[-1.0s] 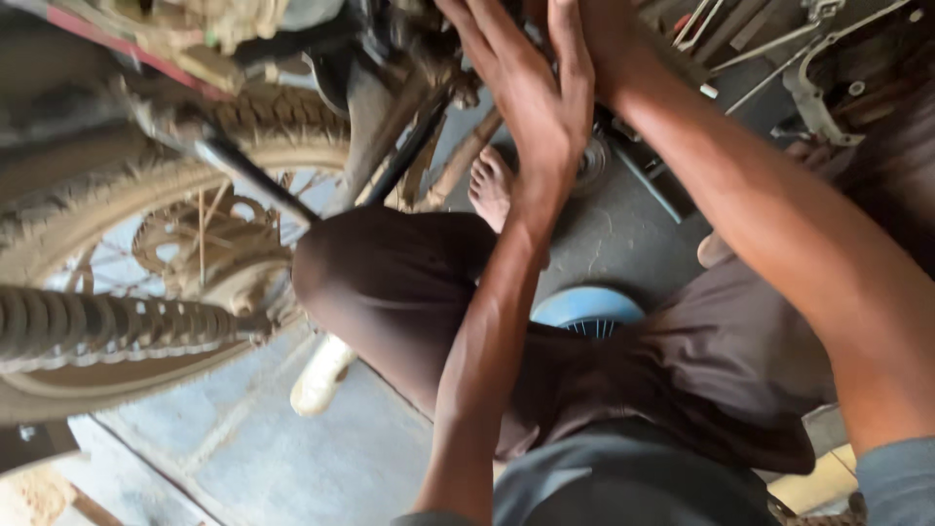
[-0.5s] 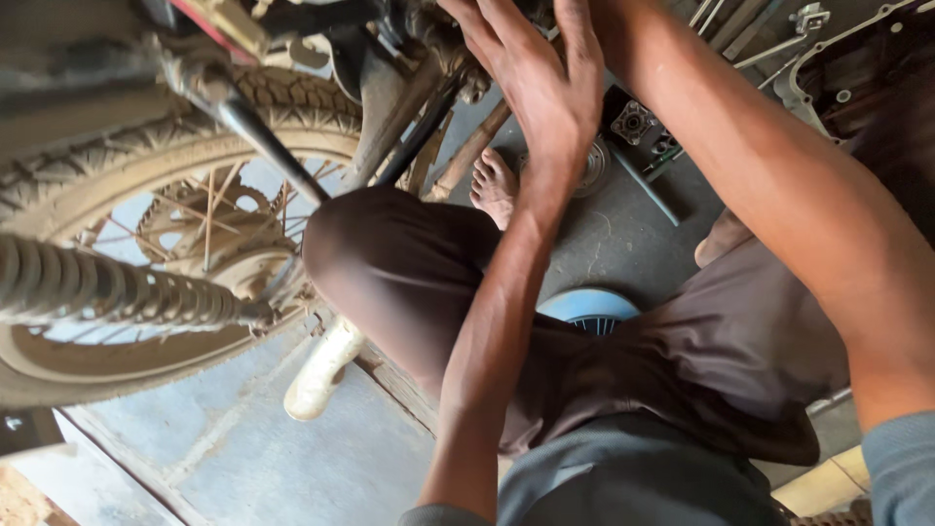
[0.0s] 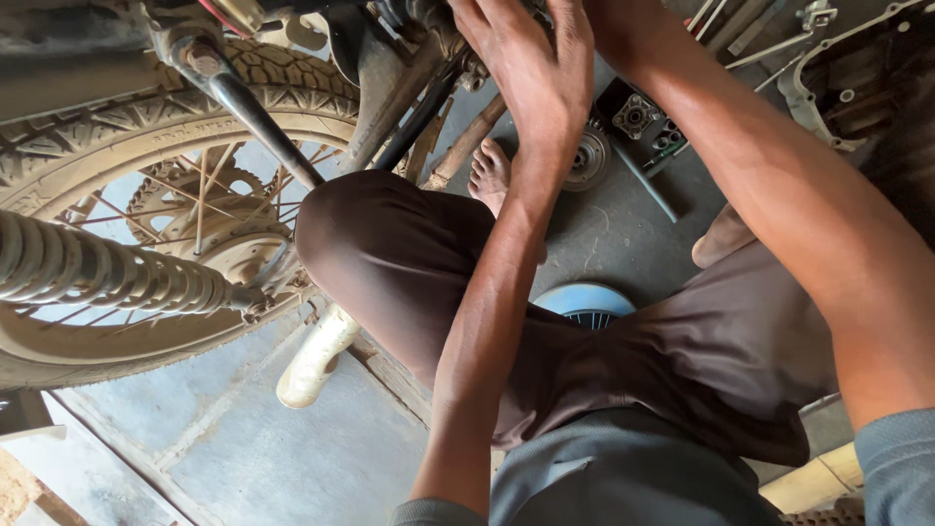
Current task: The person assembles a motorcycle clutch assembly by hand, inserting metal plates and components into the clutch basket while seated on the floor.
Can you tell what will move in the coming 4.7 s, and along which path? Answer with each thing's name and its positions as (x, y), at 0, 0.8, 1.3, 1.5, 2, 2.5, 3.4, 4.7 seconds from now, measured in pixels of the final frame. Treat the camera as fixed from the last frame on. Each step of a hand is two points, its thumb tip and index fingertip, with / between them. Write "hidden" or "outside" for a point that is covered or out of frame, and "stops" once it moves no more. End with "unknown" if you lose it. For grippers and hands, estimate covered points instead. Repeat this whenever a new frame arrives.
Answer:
square metal clutch lifter plate with bearing: (636, 115) (636, 115) (636, 115) (636, 115) hidden hidden hidden (668, 151)
left hand: outside outside outside (720, 10)/outside (710, 33)/(678, 88) (670, 38)/(657, 89) (687, 65)/(680, 87) (631, 104)/(632, 106)

